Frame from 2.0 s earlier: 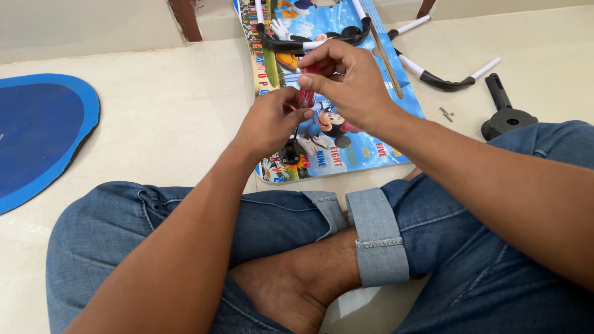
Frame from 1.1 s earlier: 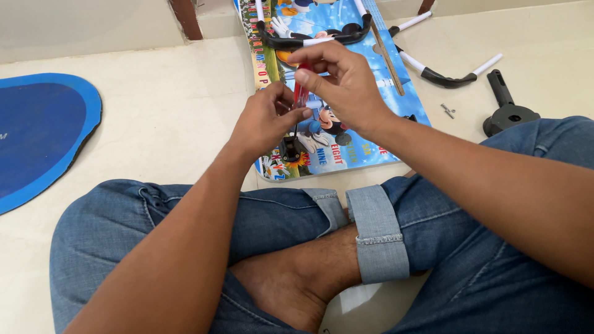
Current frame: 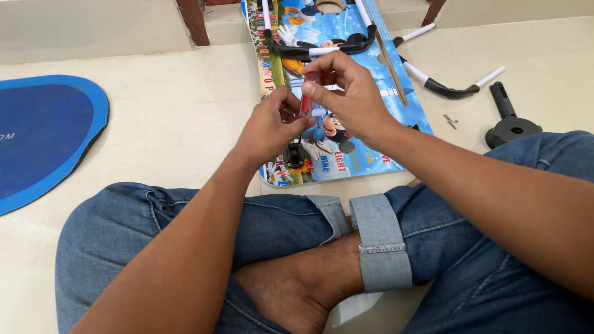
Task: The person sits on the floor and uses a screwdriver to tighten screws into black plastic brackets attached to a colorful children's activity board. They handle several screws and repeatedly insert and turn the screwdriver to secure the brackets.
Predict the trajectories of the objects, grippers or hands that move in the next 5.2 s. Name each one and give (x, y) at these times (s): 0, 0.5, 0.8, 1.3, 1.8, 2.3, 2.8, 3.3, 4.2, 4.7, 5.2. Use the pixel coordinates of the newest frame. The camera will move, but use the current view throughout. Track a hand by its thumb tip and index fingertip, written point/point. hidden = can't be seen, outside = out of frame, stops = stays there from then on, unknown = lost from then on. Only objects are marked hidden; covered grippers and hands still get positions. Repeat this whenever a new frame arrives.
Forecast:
red-handled screwdriver: (305, 105) (305, 106) (302, 105) (305, 119) (304, 124) (299, 112) (315, 100) (319, 92) (313, 94) (315, 98) (313, 94)
left hand: (313, 121)/(297, 113) (305, 119)/(303, 112) (310, 118)/(297, 108) (309, 129)/(307, 122) (307, 136)/(305, 123) (309, 128)/(291, 125) (323, 120)/(302, 108) (318, 109)/(314, 105) (314, 112)/(314, 98) (321, 113)/(313, 104) (316, 106)/(311, 101)
right hand: (307, 88)/(309, 73) (310, 84)/(303, 64) (307, 87)/(308, 72) (310, 101)/(314, 91) (307, 109)/(310, 103) (302, 112)/(303, 96) (332, 59)/(327, 70) (335, 54)/(319, 63) (324, 63)/(313, 59) (319, 74)/(316, 65) (326, 65)/(319, 54)

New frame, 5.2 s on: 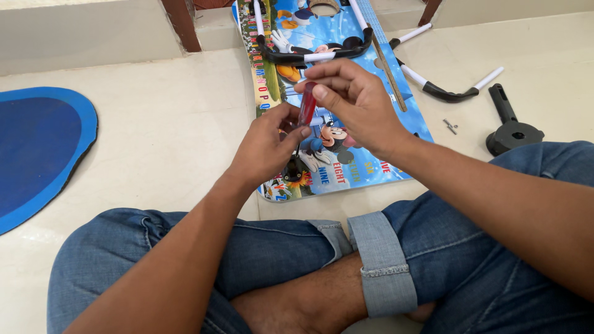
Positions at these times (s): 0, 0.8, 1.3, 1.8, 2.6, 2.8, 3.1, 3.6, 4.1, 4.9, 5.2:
right hand: (318, 90)/(310, 77) (316, 93)/(308, 80) (316, 89)/(305, 85) (326, 81)/(317, 69) (322, 85)/(312, 73) (316, 91)/(306, 79) (316, 89)/(310, 76) (318, 91)/(307, 84) (321, 84)/(308, 73) (320, 89)/(308, 75) (318, 88)/(310, 77)

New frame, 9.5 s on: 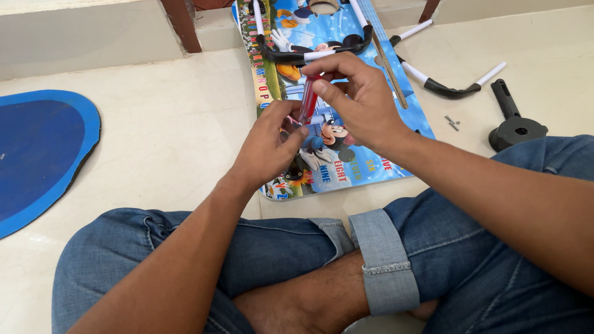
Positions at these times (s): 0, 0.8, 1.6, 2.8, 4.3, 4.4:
left hand: (305, 130)/(302, 109) (301, 122)/(301, 108) (308, 128)/(296, 116) (310, 132)/(304, 111) (299, 162)/(288, 146) (297, 159)/(285, 146)

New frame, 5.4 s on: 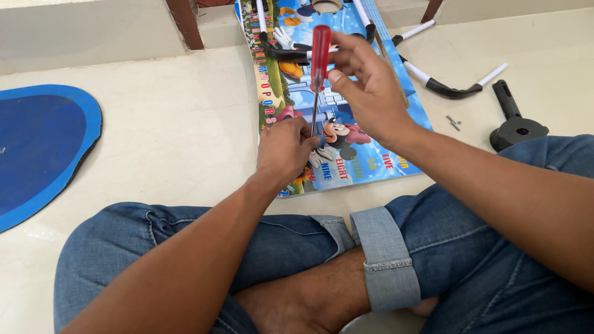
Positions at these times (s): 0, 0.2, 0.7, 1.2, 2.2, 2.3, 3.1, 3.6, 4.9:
red-handled screwdriver: (317, 80) (292, 71) (260, 83) (253, 93) (242, 77) (236, 78) (253, 74) (271, 75) (309, 129)
small metal screw: hidden hidden (313, 135) (314, 133) (451, 100) (456, 102) (448, 114) (441, 127) (441, 127)
left hand: (319, 141)/(308, 140) (317, 139)/(306, 139) (314, 126)/(309, 133) (308, 122)/(310, 129) (297, 119)/(297, 120) (292, 118)/(293, 120) (301, 120)/(298, 125) (300, 132)/(298, 127) (280, 184)/(281, 151)
right hand: (331, 77)/(328, 37) (328, 112)/(316, 104) (315, 138)/(322, 136) (316, 136)/(319, 138) (451, 106)/(460, 99) (457, 108)/(465, 101) (443, 118)/(442, 114) (394, 70)/(390, 65) (312, 128)/(300, 98)

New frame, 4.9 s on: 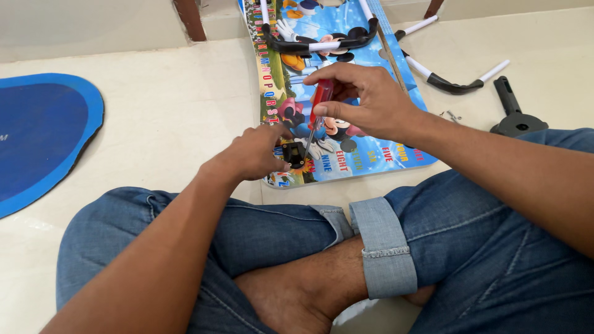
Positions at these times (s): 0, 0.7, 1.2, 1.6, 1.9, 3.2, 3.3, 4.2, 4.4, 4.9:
red-handled screwdriver: (316, 113) (315, 116) (314, 118) (307, 128) (308, 130) (308, 127) (308, 129) (302, 125) (306, 126) (306, 122)
left hand: (285, 171)/(287, 139) (290, 173)/(290, 144) (294, 162)/(294, 139) (307, 152)/(307, 134) (312, 144)/(312, 132) (315, 143)/(307, 126) (317, 146)/(307, 126) (315, 141)/(302, 120) (320, 142)/(307, 117) (308, 138)/(305, 130)
right hand: (319, 112)/(308, 83) (316, 116)/(305, 87) (318, 117)/(298, 82) (313, 122)/(294, 99) (311, 129)/(292, 109) (307, 120)/(299, 100) (306, 125)/(300, 105) (314, 120)/(302, 93) (314, 115)/(306, 94) (319, 100)/(305, 80)

